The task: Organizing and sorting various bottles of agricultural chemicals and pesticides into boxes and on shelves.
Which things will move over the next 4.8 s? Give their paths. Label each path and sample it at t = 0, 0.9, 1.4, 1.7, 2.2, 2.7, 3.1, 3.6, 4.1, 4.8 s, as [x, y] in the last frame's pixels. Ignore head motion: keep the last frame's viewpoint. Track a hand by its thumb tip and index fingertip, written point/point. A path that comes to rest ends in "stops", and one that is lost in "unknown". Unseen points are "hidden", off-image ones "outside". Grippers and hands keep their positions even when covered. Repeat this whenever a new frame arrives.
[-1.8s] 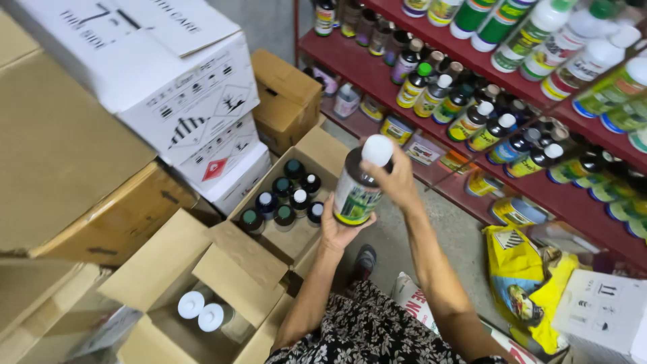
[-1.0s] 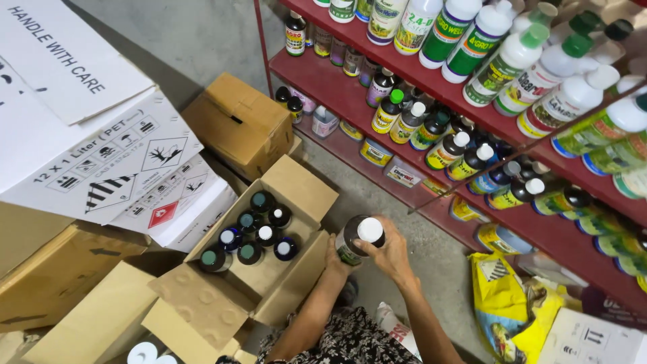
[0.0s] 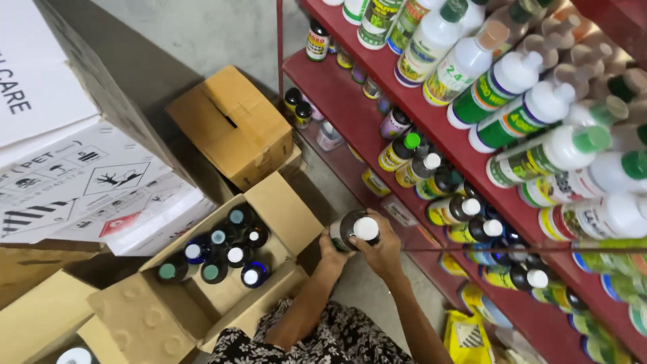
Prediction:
dark bottle with white cap and green-yellow label: [352, 232] [350, 140] [351, 118] [351, 120] [352, 118] [353, 102] stops
Galab bottle with blue-purple label: hidden hidden hidden [377, 107] [377, 107] [377, 107] [377, 107] [377, 107] [392, 101] [371, 112]
left hand: [328, 225]/[344, 223] [345, 163]/[340, 151] [349, 145]/[343, 128] [348, 148]/[339, 129] [348, 138]/[335, 122] [348, 121]/[336, 106] [348, 116]/[338, 101] [344, 111]/[341, 100] [405, 91]/[400, 78] [379, 109]/[376, 90]
right hand: [353, 239]/[367, 215] [350, 135]/[365, 122] [352, 110]/[366, 105] [344, 130]/[368, 111] [342, 127]/[368, 113] [343, 108]/[369, 97] [344, 104]/[371, 94] [352, 118]/[366, 108] [358, 138]/[366, 131] [359, 138]/[373, 129]

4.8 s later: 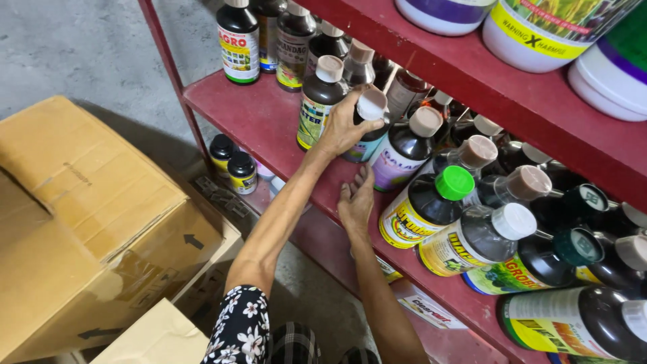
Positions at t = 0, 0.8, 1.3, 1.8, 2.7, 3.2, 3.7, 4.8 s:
dark bottle with white cap and green-yellow label: [319, 105] [319, 105] [319, 105] [319, 105] [333, 115] [349, 89] stops
Galab bottle with blue-purple label: [366, 127] [286, 136] [281, 103] [295, 70] [322, 67] stops
left hand: [380, 120]/[367, 84] [300, 115]/[280, 83] [284, 139]/[249, 118] [294, 110]/[269, 86] [312, 152]/[296, 128] [301, 226]/[302, 192] outside outside
right hand: [345, 185]/[369, 164] [274, 179]/[305, 155] [294, 155]/[302, 143] [303, 141]/[336, 128] [314, 156]/[337, 138] [316, 211]/[333, 181] [272, 339]/[275, 295] outside

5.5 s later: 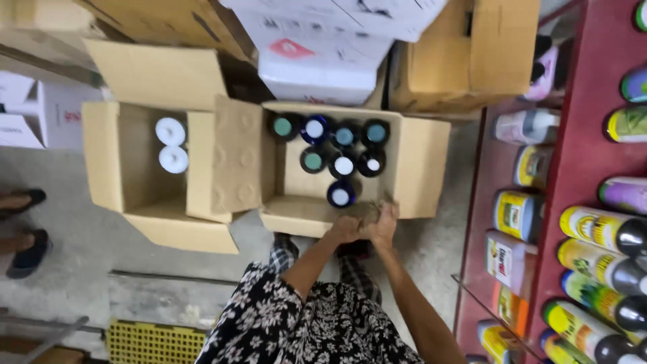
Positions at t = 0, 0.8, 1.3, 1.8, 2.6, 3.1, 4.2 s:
dark bottle with dark green cap: [313, 160] [310, 156] [292, 164] [281, 173] [362, 288] outside [502, 323]
left hand: [360, 228]/[358, 221] [293, 215]/[294, 207] [290, 199]/[293, 198] [281, 163]/[300, 157] [350, 213]/[369, 228] outside/[415, 330] [442, 236]/[454, 248]
right hand: [367, 215]/[383, 200] [315, 174]/[326, 148] [312, 167]/[332, 159] [314, 158]/[340, 156] [370, 274]/[405, 273] outside [507, 319]/[544, 337]

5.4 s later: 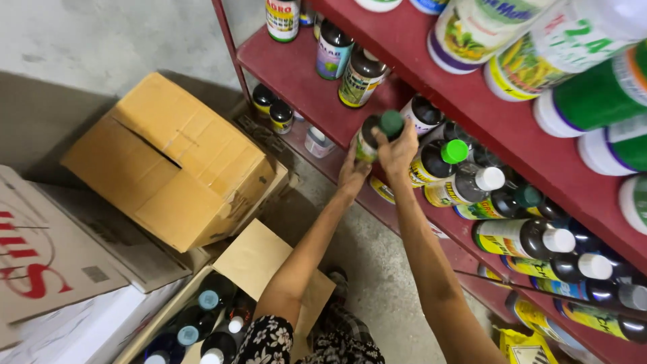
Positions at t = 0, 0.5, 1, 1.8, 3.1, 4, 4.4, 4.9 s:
dark bottle with dark green cap: [377, 138] [368, 118] [378, 102] [386, 98] [395, 95] stops
left hand: [369, 166]/[355, 137] [366, 156]/[351, 129] [364, 143]/[362, 117] [376, 131]/[376, 102] [361, 182]/[364, 154] [325, 280]/[307, 263] [300, 329]/[272, 310] outside
right hand: [376, 129]/[403, 116] [370, 123]/[402, 115] [376, 130]/[383, 130] [384, 126]/[388, 116] [351, 167]/[362, 149] [323, 246]/[323, 222] [302, 281]/[297, 253] [272, 344]/[258, 315]

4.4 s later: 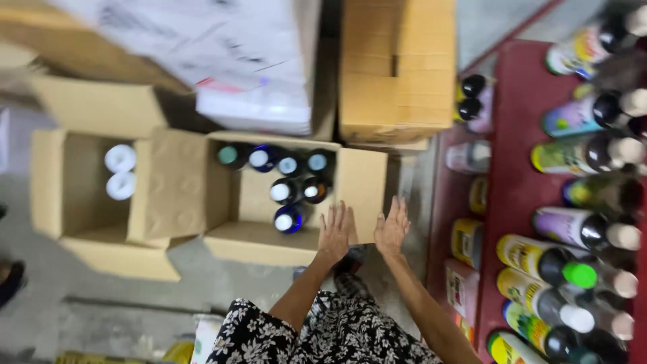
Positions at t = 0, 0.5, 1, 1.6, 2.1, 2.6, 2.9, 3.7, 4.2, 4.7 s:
dark bottle with dark green cap: [233, 156] [233, 156] [233, 156] [233, 156] [241, 163] [241, 209] [192, 233] outside outside outside
left hand: [344, 235]/[345, 207] [288, 261]/[284, 237] [234, 239]/[227, 208] [236, 221]/[224, 200] [234, 221]/[236, 205] [234, 229]/[239, 217] [216, 210]/[242, 217] [165, 324]/[230, 327] outside outside
right hand: [379, 214]/[396, 198] [327, 223]/[339, 200] [274, 238]/[283, 216] [255, 216]/[263, 196] [233, 177]/[243, 152] [246, 210]/[266, 201] [202, 256]/[212, 231] outside outside outside

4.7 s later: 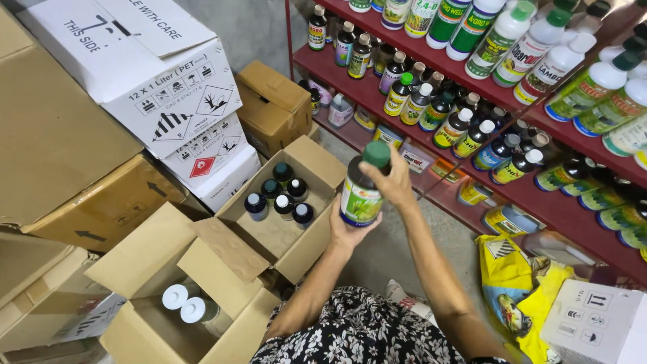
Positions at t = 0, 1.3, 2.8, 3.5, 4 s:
dark bottle with dark green cap: [365, 187] [382, 163] [366, 86] [369, 87] [373, 77]
left hand: [338, 194]/[358, 189] [355, 173]/[373, 179] [362, 110]/[359, 102] [361, 108]/[358, 96] [363, 98]/[363, 85]
right hand: [362, 170]/[368, 154] [387, 149]/[398, 136] [364, 79]/[375, 71] [366, 102]/[373, 105] [372, 92]/[374, 91]

